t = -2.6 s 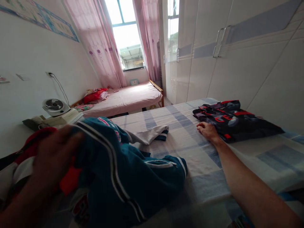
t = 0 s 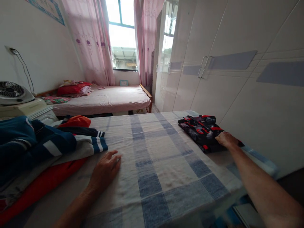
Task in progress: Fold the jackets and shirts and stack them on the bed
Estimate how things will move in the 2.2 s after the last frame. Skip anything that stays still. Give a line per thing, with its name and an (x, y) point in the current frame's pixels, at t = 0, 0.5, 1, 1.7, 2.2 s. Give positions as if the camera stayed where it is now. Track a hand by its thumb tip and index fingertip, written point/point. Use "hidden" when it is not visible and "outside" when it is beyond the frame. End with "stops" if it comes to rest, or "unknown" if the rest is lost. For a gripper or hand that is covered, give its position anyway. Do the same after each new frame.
black and red hooded jacket: (205, 132) (187, 116) (141, 152) (146, 151) (145, 151)
left hand: (120, 161)/(121, 158) (116, 157)/(118, 151) (100, 153)/(105, 144) (111, 156)/(113, 154) (114, 157)/(116, 153)
right hand: (217, 136)/(218, 138) (192, 106)/(191, 106) (177, 130)/(174, 129) (189, 136)/(187, 135) (188, 136)/(186, 135)

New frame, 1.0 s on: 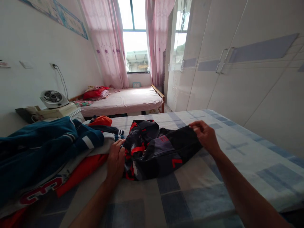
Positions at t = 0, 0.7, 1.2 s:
left hand: (123, 148)/(126, 140) (132, 151)/(132, 150) (134, 152)/(135, 149)
right hand: (195, 129)/(191, 128) (207, 137)/(204, 135) (206, 137)/(203, 136)

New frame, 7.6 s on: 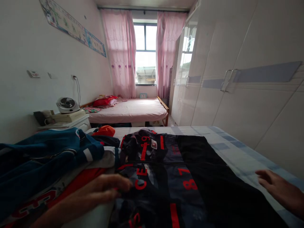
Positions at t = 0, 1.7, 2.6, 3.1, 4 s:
black and red hooded jacket: (176, 181) (166, 170) (177, 175) (179, 174) (170, 172)
right hand: (256, 176)/(256, 174) (197, 146)/(201, 144) stops

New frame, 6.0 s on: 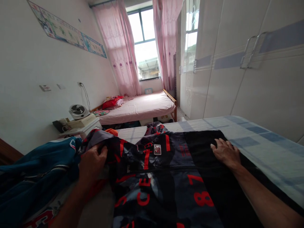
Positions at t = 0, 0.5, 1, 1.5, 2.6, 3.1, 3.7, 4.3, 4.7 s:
black and red hooded jacket: (173, 177) (174, 178) (176, 177) (180, 185) (182, 191) (164, 129) (166, 167) (170, 171) (166, 169)
left hand: (106, 145)/(107, 142) (136, 150)/(133, 153) (141, 145)/(135, 150) (138, 141)/(137, 141) (130, 157)/(136, 145) (121, 101)/(124, 99) (122, 179)/(127, 175) (125, 195)/(132, 187) (142, 145)/(142, 144)
right hand: (212, 144)/(216, 140) (213, 144)/(216, 140) (223, 142)/(230, 141) unknown

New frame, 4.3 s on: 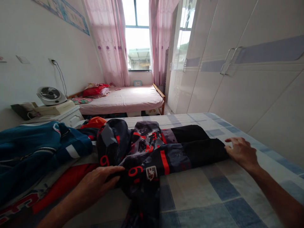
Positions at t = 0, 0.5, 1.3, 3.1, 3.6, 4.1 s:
black and red hooded jacket: (159, 154) (155, 154) (157, 154) (166, 166) (177, 168) (170, 168)
left hand: (118, 175)/(125, 168) (134, 133)/(133, 133) (142, 144)/(143, 136) (147, 160)/(150, 159) unknown
right hand: (226, 144)/(224, 141) (156, 126)/(161, 124) (171, 153)/(164, 150) (172, 155)/(170, 153) (181, 150)/(178, 147) (183, 148)/(180, 145)

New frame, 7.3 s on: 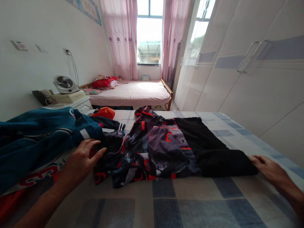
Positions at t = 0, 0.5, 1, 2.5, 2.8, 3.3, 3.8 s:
black and red hooded jacket: (166, 149) (163, 147) (162, 146) (159, 150) stops
left hand: (107, 151)/(102, 144) (79, 126)/(71, 115) (133, 167)/(138, 149) (136, 165)/(136, 162) (134, 158)/(132, 162) (132, 157)/(131, 156) (131, 153)/(131, 149)

